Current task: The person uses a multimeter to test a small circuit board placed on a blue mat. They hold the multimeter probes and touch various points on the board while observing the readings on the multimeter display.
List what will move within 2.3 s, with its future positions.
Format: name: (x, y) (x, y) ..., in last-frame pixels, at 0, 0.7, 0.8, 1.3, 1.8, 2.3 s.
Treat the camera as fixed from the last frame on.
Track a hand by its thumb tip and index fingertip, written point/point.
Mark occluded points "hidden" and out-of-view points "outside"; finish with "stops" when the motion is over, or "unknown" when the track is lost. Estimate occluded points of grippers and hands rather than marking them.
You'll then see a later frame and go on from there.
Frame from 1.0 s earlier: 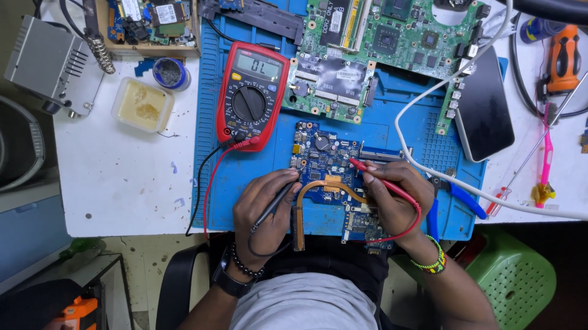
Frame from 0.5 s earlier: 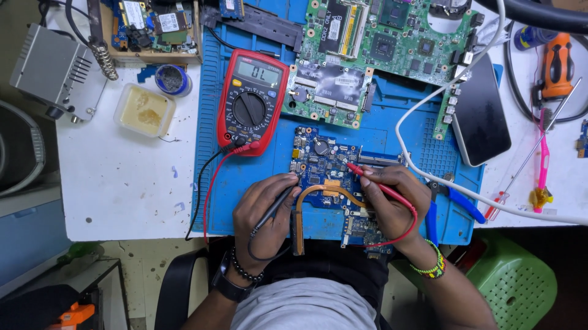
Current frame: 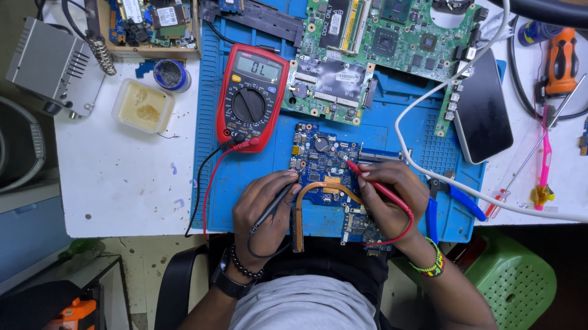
red multimeter probe: (375, 183) (365, 199) stops
right hand: (361, 178)/(363, 177) (352, 192)/(350, 194) stops

